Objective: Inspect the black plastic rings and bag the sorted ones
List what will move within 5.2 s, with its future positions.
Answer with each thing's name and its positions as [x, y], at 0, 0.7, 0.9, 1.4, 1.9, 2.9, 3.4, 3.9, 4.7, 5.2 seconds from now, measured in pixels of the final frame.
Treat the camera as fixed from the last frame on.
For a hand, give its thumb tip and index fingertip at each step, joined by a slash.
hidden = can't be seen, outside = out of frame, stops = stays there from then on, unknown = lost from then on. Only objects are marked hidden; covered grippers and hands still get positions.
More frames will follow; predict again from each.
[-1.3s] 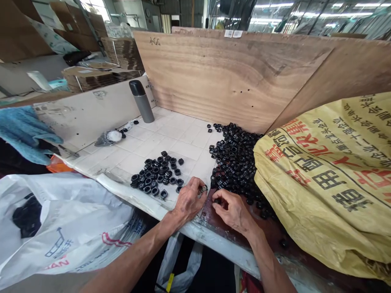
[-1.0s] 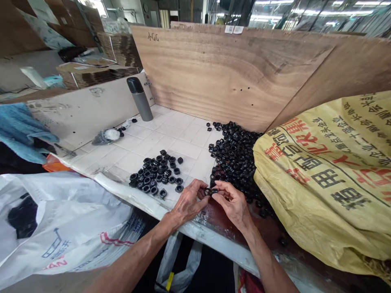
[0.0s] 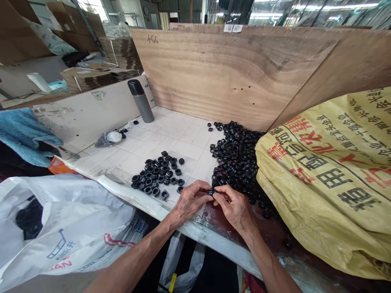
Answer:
black plastic ring: [211, 192] [212, 193] [211, 192] [213, 195] [212, 193] [212, 191] [211, 191] [211, 193] [210, 198] [181, 182]
left hand: [213, 198]/[211, 191] [214, 197]/[210, 191] [213, 197]/[209, 191] [213, 198]/[214, 193] [212, 197]/[212, 192] [211, 196]/[211, 190] [211, 196]/[211, 189] [212, 198]/[211, 191] [210, 201]/[213, 195] [208, 191]/[214, 180]
right hand: [216, 194]/[215, 192] [217, 195]/[216, 190] [217, 194]/[215, 190] [217, 191]/[215, 189] [218, 192]/[216, 201] [218, 193]/[215, 199] [217, 195]/[217, 197] [218, 194]/[215, 196] [217, 194]/[215, 197] [229, 197]/[224, 193]

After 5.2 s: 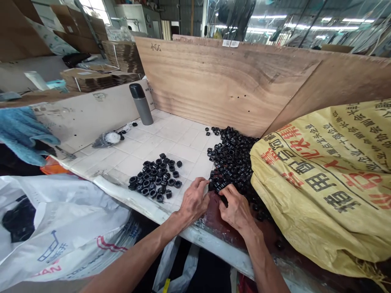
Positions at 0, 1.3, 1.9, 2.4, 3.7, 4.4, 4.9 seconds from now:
black plastic ring: hidden [208, 193] [204, 186] [209, 194] [211, 193] [210, 195] [210, 191]
left hand: [205, 193]/[211, 183] [210, 199]/[207, 191] [204, 188]/[200, 190] [210, 198]/[212, 191] stops
right hand: [224, 200]/[219, 196] [214, 199]/[214, 194] [217, 193]/[218, 190] [217, 195]/[214, 191] [215, 197]/[214, 193] [216, 195]/[213, 201] [216, 195]/[215, 204]

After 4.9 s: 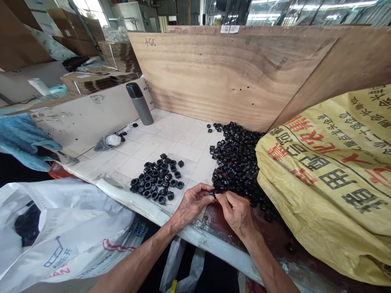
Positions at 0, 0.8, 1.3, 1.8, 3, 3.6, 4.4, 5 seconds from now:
black plastic ring: [213, 192] [214, 195] [213, 194] [214, 194] [212, 200] [186, 191] stops
left hand: [216, 198]/[215, 191] [216, 200]/[216, 194] [215, 198]/[216, 193] [214, 198]/[216, 194] [211, 204]/[218, 197] [215, 193]/[221, 186] [208, 206]/[209, 200] [206, 204]/[210, 198]
right hand: [220, 196]/[219, 206] [219, 196]/[218, 200] [219, 198]/[217, 196] [219, 198]/[217, 198] [215, 199]/[214, 198] [226, 196]/[220, 187] [233, 205]/[230, 192] [228, 199]/[224, 190]

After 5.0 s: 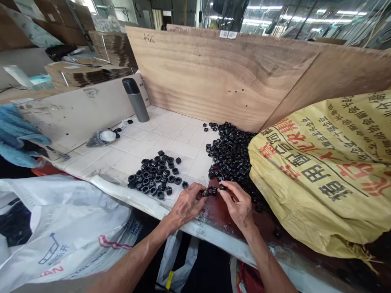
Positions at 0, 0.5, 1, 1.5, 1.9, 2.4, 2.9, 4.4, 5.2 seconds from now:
black plastic ring: [205, 193] [208, 195] [209, 195] [209, 195] [209, 197] [207, 193] [208, 194] [190, 199] [187, 177]
thin black plastic ring: [222, 187] [214, 195] hidden hidden hidden hidden hidden hidden hidden
left hand: [204, 197]/[208, 191] [207, 200]/[209, 189] [208, 200]/[207, 192] [209, 202]/[209, 194] [210, 204]/[210, 195] [208, 198]/[206, 193] [208, 199]/[206, 193] [191, 199]/[195, 194] [205, 195]/[211, 189]
right hand: [224, 192]/[220, 184] [214, 198]/[214, 193] [214, 198]/[212, 193] [213, 198]/[211, 193] [215, 195]/[214, 205] [216, 197]/[215, 209] [214, 199]/[210, 195] [226, 190]/[227, 191] [233, 189]/[233, 192]

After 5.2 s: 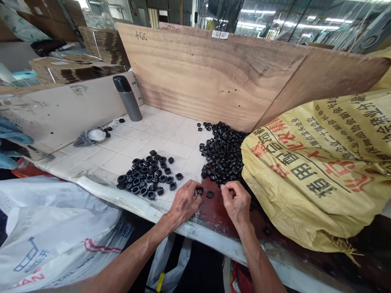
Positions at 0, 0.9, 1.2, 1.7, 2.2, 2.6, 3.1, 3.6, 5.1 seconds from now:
black plastic ring: [199, 190] [202, 189] [203, 189] [204, 191] stops
thin black plastic ring: hidden [221, 186] [213, 189] [209, 190] hidden hidden hidden hidden hidden
left hand: [196, 195]/[202, 189] [201, 194]/[207, 186] [202, 194]/[204, 187] [202, 196]/[207, 188] [206, 197]/[209, 190] [206, 198]/[210, 191] [205, 194]/[207, 187] [206, 194]/[210, 186] [208, 196]/[208, 190]
right hand: [224, 188]/[224, 191] [220, 188]/[220, 184] [213, 192]/[213, 188] [210, 192]/[209, 186] [211, 191]/[210, 184] [212, 191]/[213, 202] [214, 190]/[213, 202] [212, 192]/[210, 190] [211, 190]/[210, 193]

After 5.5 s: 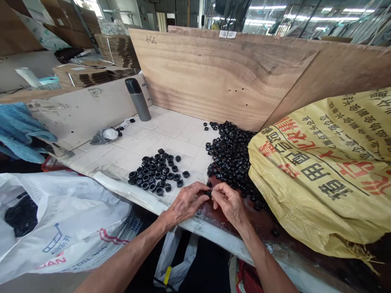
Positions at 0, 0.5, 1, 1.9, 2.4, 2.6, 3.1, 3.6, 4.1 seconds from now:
black plastic ring: [208, 194] [184, 186] stops
black plastic ring: [209, 184] [209, 184] [210, 193] [209, 193] [208, 186] [211, 188] stops
thin black plastic ring: hidden hidden hidden [228, 190] [218, 185] [215, 187] hidden hidden hidden
left hand: [206, 196]/[210, 190] [208, 189]/[209, 180] [210, 197]/[211, 193] [208, 196]/[210, 192] [210, 189]/[209, 185] stops
right hand: [215, 191]/[215, 192] [220, 197]/[215, 187] [214, 187]/[206, 186] [224, 189]/[219, 188] [218, 189]/[217, 185] [215, 191]/[215, 186] [215, 193]/[212, 187] [214, 193]/[214, 189] [217, 191]/[213, 184]

